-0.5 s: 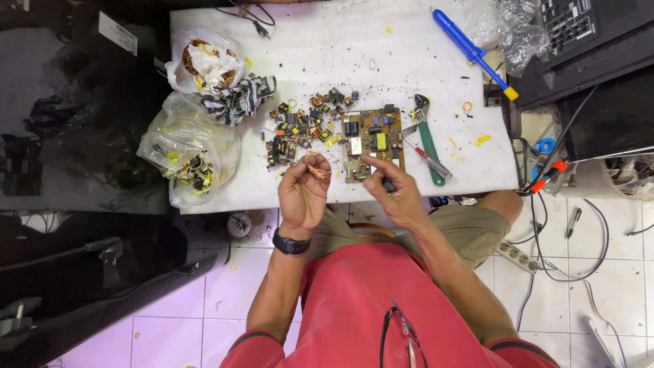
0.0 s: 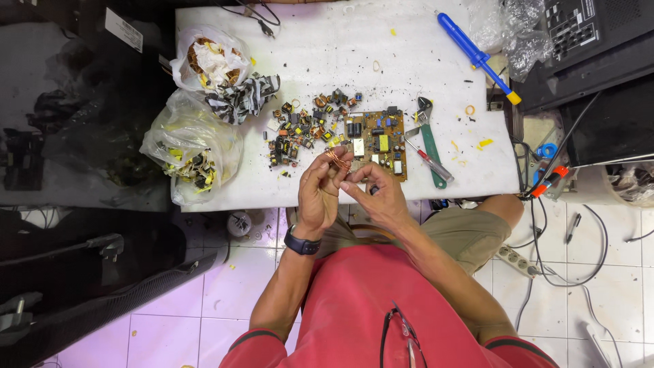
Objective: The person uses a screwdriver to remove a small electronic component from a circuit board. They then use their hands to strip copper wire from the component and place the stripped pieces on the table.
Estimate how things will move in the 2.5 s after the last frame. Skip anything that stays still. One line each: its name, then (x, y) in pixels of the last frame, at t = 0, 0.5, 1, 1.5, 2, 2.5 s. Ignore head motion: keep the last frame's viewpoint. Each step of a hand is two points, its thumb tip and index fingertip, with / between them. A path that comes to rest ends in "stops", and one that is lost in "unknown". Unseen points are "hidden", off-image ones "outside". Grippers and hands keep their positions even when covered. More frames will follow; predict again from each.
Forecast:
copper wire coil: (338, 160) (348, 173) (358, 185) (363, 186) (361, 179) (367, 173)
small black component: (373, 189) (389, 180) (388, 185) (388, 190) (392, 188) (396, 180)
left hand: (327, 165)/(337, 150) (337, 173)/(346, 178) (358, 177)/(362, 195) (360, 181)/(368, 203) (352, 170)/(366, 163) (371, 188)/(372, 185)
right hand: (343, 185)/(355, 179) (367, 167)/(364, 163) (361, 194)/(360, 193) (358, 195)/(362, 181) (363, 179)/(375, 181) (370, 168)/(379, 173)

